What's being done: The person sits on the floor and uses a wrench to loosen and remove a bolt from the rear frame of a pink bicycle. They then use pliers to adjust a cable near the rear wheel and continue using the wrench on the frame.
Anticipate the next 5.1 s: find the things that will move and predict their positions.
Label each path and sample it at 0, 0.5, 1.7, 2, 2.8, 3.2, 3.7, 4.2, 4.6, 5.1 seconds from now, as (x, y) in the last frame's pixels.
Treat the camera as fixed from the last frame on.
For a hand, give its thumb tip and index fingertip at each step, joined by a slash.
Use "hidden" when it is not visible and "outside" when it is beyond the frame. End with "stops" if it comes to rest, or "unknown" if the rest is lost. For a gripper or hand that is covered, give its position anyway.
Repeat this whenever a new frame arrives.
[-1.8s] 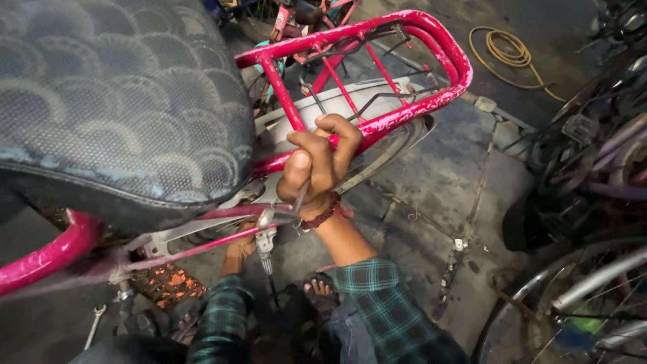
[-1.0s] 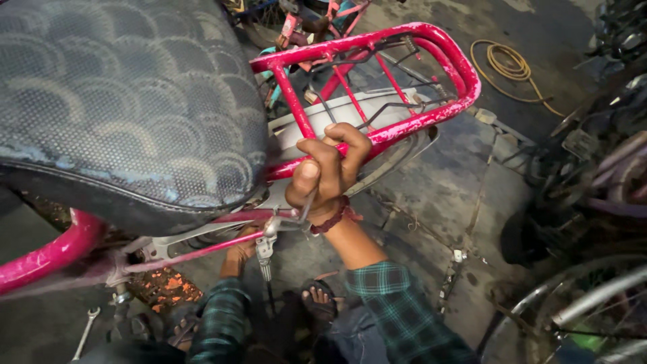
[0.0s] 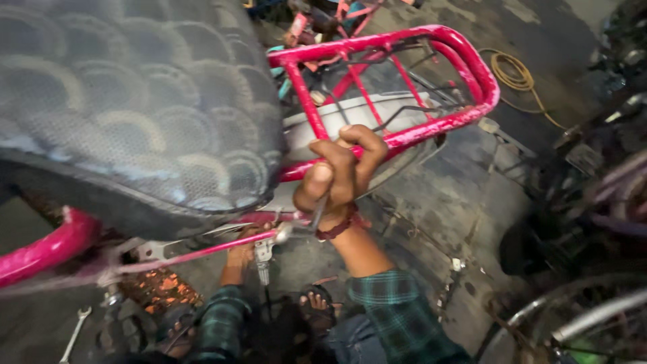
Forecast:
right hand: (322, 164)/(319, 140) (316, 163)/(316, 138) (315, 162)/(312, 136) (314, 163)/(311, 138) (319, 160)/(316, 134) (315, 167)/(308, 135) (307, 168)/(301, 136) (308, 171)/(303, 138) (313, 170)/(306, 136) (308, 171)/(302, 137)

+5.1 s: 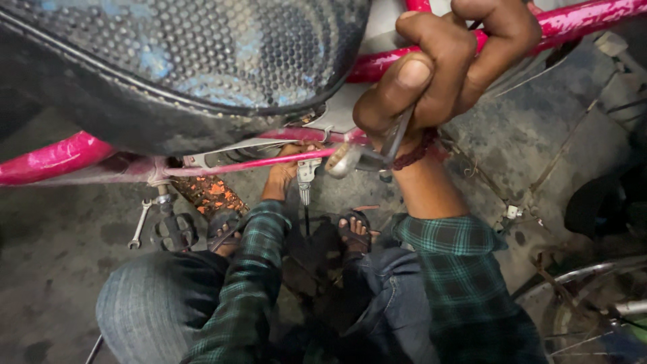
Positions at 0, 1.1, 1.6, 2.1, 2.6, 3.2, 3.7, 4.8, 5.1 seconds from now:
offset ring wrench: (400, 129) (409, 124) (398, 117) (398, 113) (398, 101) (397, 115) (396, 121) (385, 130) (386, 130)
small silver spanner: hidden (271, 181) (299, 170) (290, 172) (290, 173) (291, 182) (288, 172) hidden hidden
left hand: (312, 146)/(319, 146) (297, 179)/(298, 168) (301, 157)/(306, 157) (280, 152)/(290, 146) (287, 161)/(294, 155) (288, 181)/(286, 170) (292, 172)/(296, 164) (318, 154)/(329, 152) (320, 155)/(329, 153)
right hand: (421, 67)/(413, 17) (431, 66)/(422, 7) (413, 53)/(412, 13) (420, 55)/(411, 9) (434, 53)/(423, 2) (413, 54)/(413, 12) (423, 58)/(423, 20) (397, 68)/(399, 32) (396, 69)/(396, 31)

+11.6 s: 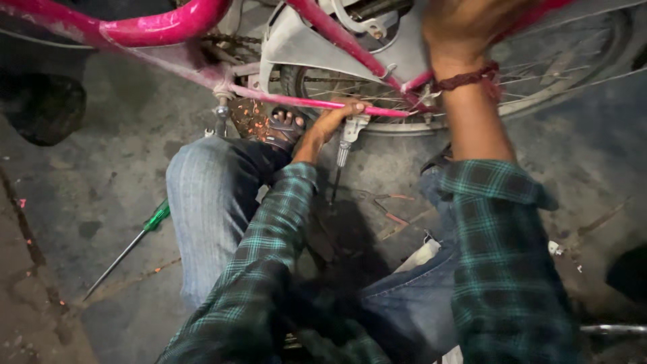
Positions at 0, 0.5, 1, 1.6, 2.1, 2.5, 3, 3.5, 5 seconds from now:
offset ring wrench: hidden (447, 2) (458, 46) (411, 160) (405, 138) (396, 132) (410, 133) (399, 138) (405, 130)

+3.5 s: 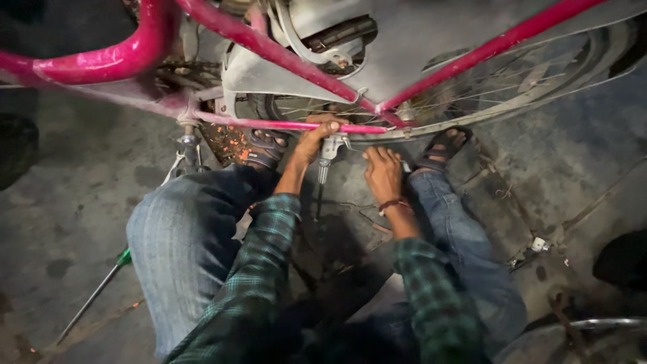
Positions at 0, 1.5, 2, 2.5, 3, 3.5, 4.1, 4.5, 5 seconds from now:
offset ring wrench: (379, 156) (384, 150) (388, 154) (353, 164) (388, 153) (392, 154) (377, 165) (382, 155) (390, 161)
right hand: (369, 161)/(367, 156) (358, 156)/(359, 146) (359, 160)/(356, 152) (350, 156)/(346, 155) (361, 159)/(362, 147) (365, 163)/(363, 148) (362, 167)/(361, 162) (360, 161)/(365, 155) (366, 165)/(365, 154)

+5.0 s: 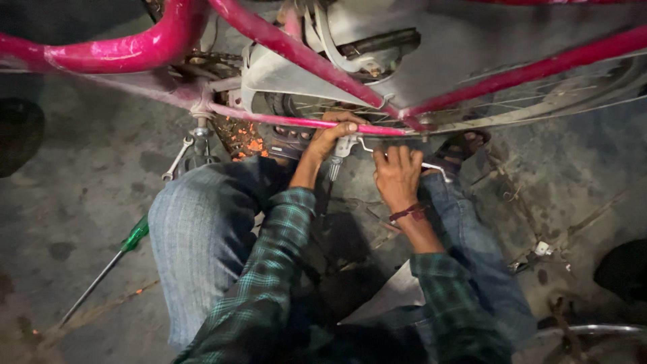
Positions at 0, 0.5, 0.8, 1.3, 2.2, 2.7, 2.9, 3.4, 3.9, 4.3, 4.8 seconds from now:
offset ring wrench: (402, 160) (392, 157) (371, 163) (399, 152) (404, 151) (358, 161) (386, 161) (405, 156) (371, 162) (404, 156) (393, 156)
right hand: (378, 163)/(377, 152) (375, 159)/(374, 156) (367, 157)/(365, 157) (377, 158)/(380, 153) (381, 157)/(383, 150) (357, 159)/(359, 159) (377, 167)/(373, 163) (384, 161)/(384, 151) (362, 164)/(359, 160) (386, 160)/(388, 158) (375, 161)/(379, 150)

